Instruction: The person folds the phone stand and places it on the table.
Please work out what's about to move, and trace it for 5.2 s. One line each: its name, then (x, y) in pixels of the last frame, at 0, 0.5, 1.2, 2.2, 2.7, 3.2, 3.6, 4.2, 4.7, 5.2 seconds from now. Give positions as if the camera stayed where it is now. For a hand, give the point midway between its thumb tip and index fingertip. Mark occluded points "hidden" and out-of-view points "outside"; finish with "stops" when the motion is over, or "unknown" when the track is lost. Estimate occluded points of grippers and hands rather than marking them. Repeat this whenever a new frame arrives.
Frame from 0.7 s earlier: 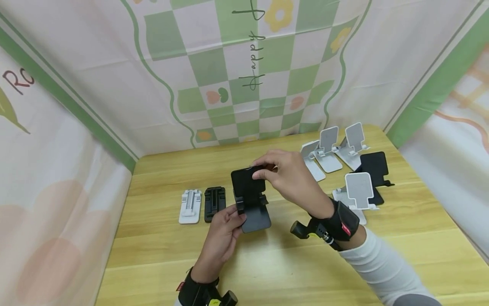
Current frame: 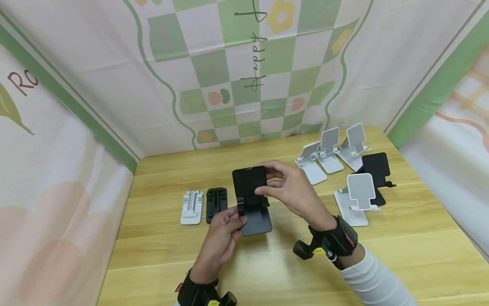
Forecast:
black folding phone stand: (252, 201) (251, 201) (252, 201) (255, 204) (255, 203) (255, 206) (256, 207) (251, 209) (243, 202) (239, 196)
right hand: (265, 180) (260, 185) (258, 184) (259, 182) (258, 181) (254, 177) (256, 179) (258, 181) (256, 197) (245, 213)

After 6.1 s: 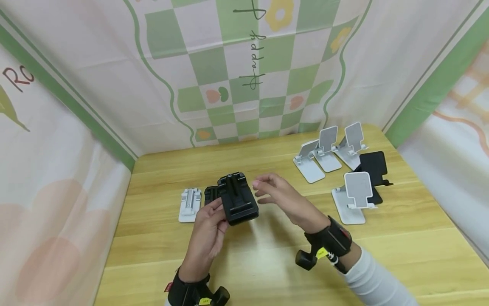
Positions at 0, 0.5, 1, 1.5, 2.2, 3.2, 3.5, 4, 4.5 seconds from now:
left hand: (235, 201) (239, 202) (242, 200) (243, 203) (240, 204) (239, 200) (244, 201) (249, 204) (250, 208)
right hand: (262, 182) (258, 197) (261, 198) (265, 199) (281, 189) (280, 194) (280, 196) (281, 198) (285, 193)

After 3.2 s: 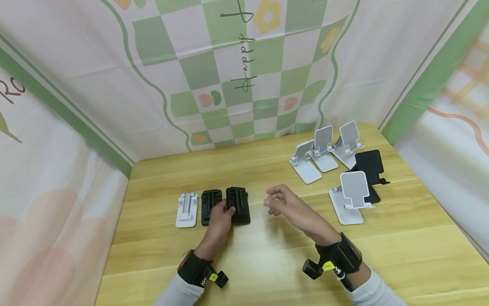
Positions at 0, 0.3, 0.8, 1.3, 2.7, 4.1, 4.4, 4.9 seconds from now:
white folding phone stand: (351, 197) (351, 197) (351, 197) (351, 197) (348, 197) (283, 209) (277, 215) (266, 213)
left hand: (236, 203) (240, 204) (246, 207) (246, 211) (239, 206) (271, 217) (270, 225) (265, 224)
right hand: (275, 197) (274, 198) (276, 200) (280, 195) (355, 184) (293, 187) (284, 192) (270, 192)

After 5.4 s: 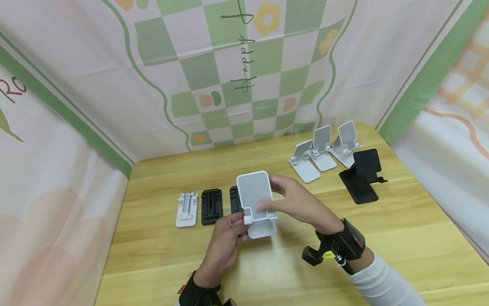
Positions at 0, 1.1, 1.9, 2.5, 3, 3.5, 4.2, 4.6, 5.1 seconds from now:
white folding phone stand: (257, 205) (258, 209) (260, 211) (262, 212) (257, 214) (252, 210) (250, 207) (246, 205) (249, 209)
left hand: (257, 218) (259, 219) (261, 221) (262, 219) (258, 216) (254, 216) (249, 211) stops
right hand: (264, 194) (263, 195) (264, 191) (262, 187) (263, 190) (258, 213) (254, 221) (252, 218) (265, 207)

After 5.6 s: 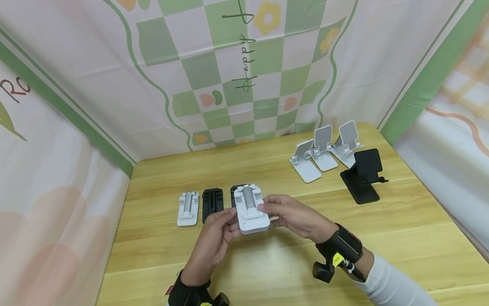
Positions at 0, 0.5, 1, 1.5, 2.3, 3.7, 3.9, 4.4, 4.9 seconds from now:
white folding phone stand: (251, 209) (251, 208) (252, 211) (253, 211) (252, 198) (263, 197) stops
right hand: (265, 208) (265, 208) (266, 210) (267, 211) (272, 199) (284, 196) (291, 172) (308, 145) (307, 150)

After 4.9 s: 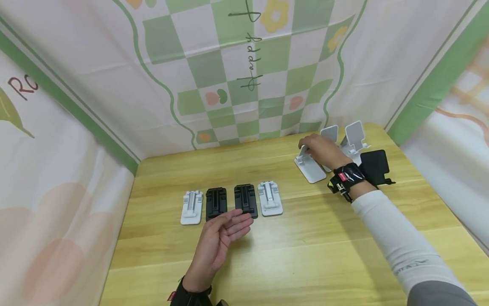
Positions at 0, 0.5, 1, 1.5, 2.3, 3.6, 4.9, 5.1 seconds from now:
white folding phone stand: (309, 164) (293, 163) (268, 196) (263, 205) (258, 207) (256, 211) (247, 204) (245, 203)
left hand: (243, 212) (250, 212) (262, 210) (265, 213) (262, 213) (260, 213) (255, 209) (251, 208)
right hand: (312, 150) (302, 144) (268, 173) (259, 182) (258, 182) (259, 182) (259, 205) (254, 209)

